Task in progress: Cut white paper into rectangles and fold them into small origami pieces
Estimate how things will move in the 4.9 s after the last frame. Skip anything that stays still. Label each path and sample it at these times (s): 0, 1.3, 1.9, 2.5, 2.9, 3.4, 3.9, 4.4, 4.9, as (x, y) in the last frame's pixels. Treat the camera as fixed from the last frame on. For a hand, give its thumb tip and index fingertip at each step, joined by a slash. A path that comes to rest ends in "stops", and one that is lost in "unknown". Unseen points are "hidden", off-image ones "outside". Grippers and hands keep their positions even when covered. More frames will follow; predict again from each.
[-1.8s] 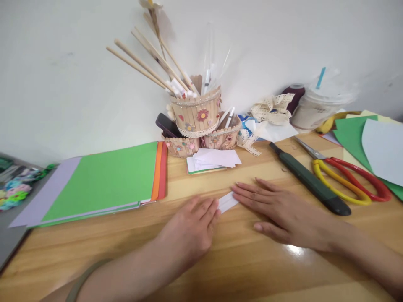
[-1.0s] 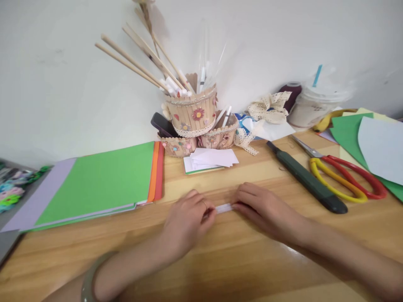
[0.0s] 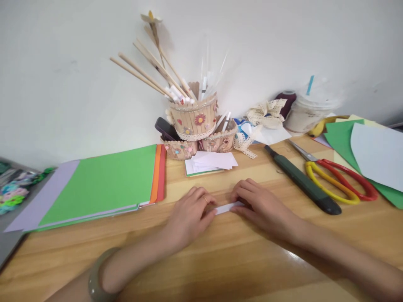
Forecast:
narrow folded white paper strip: (225, 208) (224, 200) (217, 191) (223, 191) stops
left hand: (213, 209)/(215, 206) (211, 200)/(215, 213) (205, 191)/(207, 199) (220, 194)/(220, 195) (220, 194)/(224, 195) (213, 194)/(217, 194) (220, 195)/(216, 194) (218, 194)/(215, 195) (215, 194)/(216, 196)
right hand: (233, 204)/(234, 205) (231, 199)/(234, 202) (229, 190)/(232, 198) (229, 194)/(225, 196) (231, 194)/(226, 196) (236, 190)/(227, 191) (232, 189)/(226, 188) stops

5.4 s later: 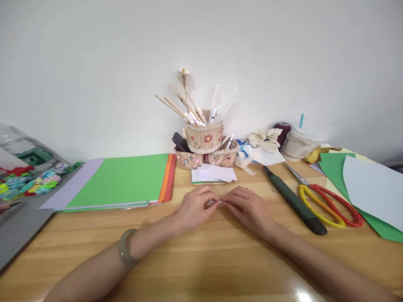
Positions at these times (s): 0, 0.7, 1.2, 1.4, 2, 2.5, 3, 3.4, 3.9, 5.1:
narrow folded white paper strip: (218, 202) (217, 205) (218, 204) (214, 208) (183, 178) (181, 181) stops
white paper rectangle with creases: hidden hidden hidden hidden hidden (217, 198) (223, 198) (236, 234) (232, 223) (227, 213)
flat white paper rectangle: (217, 173) (217, 173) (217, 173) (217, 173) (215, 172) (218, 196) (224, 196) (225, 204) (216, 173) (219, 172)
left hand: (217, 203)/(219, 205) (210, 203)/(208, 206) (215, 216)/(213, 200) (211, 219)/(212, 206) (181, 183)/(174, 182) (216, 221)/(218, 220) (207, 204)/(212, 205) (217, 238)/(214, 243) (215, 231)/(216, 235) (209, 211)/(210, 216)
right hand: (224, 203)/(220, 204) (226, 203)/(230, 206) (225, 203)/(222, 194) (232, 191)/(227, 186) (222, 180)/(220, 173) (239, 211)/(222, 206) (248, 212)/(233, 207) (239, 207)/(232, 200) (228, 180)/(224, 175) (240, 210)/(240, 207)

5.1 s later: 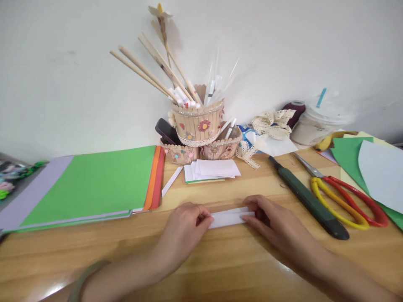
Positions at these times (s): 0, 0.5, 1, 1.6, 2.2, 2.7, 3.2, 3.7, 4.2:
left hand: (207, 217)/(209, 223) (206, 217)/(209, 224) (208, 223)/(209, 231) (206, 225)/(208, 225) (205, 222)/(205, 227) (205, 219)/(208, 222) (205, 214)/(209, 218) (212, 218)/(228, 217) (214, 225)/(235, 221)
right hand: (245, 213)/(245, 209) (244, 211)/(245, 207) (249, 214)/(252, 212) (248, 213)/(247, 206) (248, 212)/(248, 209) (247, 213)/(250, 214) (247, 212)/(246, 217) (246, 211)/(246, 215) (255, 240)/(237, 225)

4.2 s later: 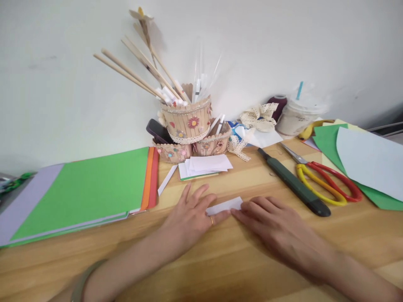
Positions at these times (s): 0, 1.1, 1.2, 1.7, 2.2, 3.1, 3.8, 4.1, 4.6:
white paper rectangle with creases: (224, 207) (217, 213) (217, 213) (218, 214) (223, 212) (211, 208) (219, 208) (212, 206) (217, 209)
left hand: (210, 218)/(230, 212) (187, 234)/(202, 222) (186, 234)/(201, 222) (177, 235)/(197, 227) (175, 226)/(187, 225) (200, 207)/(205, 181) (208, 222)/(211, 187) (205, 216)/(214, 194) (203, 216)/(211, 188)
right hand: (249, 226)/(232, 215) (242, 230)/(224, 218) (243, 230)/(226, 218) (259, 227)/(238, 215) (235, 210)/(235, 202) (214, 227)/(201, 203) (224, 217)/(221, 218) (218, 221)/(211, 216) (223, 222)/(219, 221)

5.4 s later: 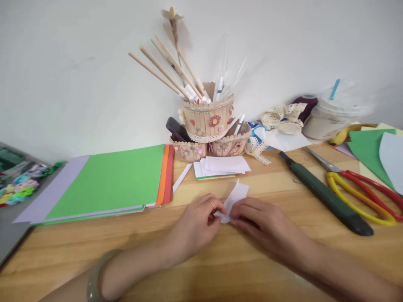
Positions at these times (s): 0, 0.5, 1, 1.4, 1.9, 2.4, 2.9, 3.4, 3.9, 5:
white paper rectangle with creases: (233, 202) (233, 203) (233, 200) (232, 200) (230, 199) (231, 200) (236, 199) (235, 223) (240, 229) (237, 233)
left hand: (215, 217)/(226, 216) (216, 224)/(219, 223) (221, 231)/(228, 221) (222, 233)/(223, 231) (224, 228)/(229, 218) (222, 231)/(228, 220) (213, 215)/(222, 207) (215, 210)/(217, 202) (219, 206)/(218, 205) (220, 207)/(219, 203)
right hand: (235, 218)/(232, 223) (233, 215)/(234, 223) (239, 216)/(242, 224) (237, 210)/(238, 217) (238, 210)/(241, 219) (238, 209)/(240, 218) (245, 223)/(233, 220) (235, 259)/(220, 241) (232, 201)/(229, 202) (235, 212)/(230, 215)

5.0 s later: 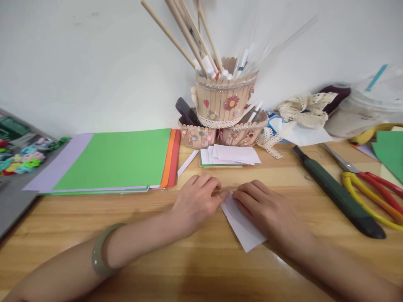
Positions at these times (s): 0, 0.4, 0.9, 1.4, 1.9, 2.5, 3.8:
white paper rectangle with creases: (241, 222) (241, 223) (242, 221) (235, 226) (245, 193) stops
left hand: (225, 195)/(225, 192) (227, 196)/(221, 194) (223, 196)/(224, 194) (220, 197)/(222, 177) (234, 210)/(236, 207) (236, 210)/(236, 208) (234, 211)/(234, 210)
right hand: (241, 201)/(235, 204) (241, 201)/(232, 200) (251, 205)/(238, 202) (264, 218)/(240, 207) (256, 206)/(247, 208) (250, 207)/(248, 214) (255, 208)/(245, 208)

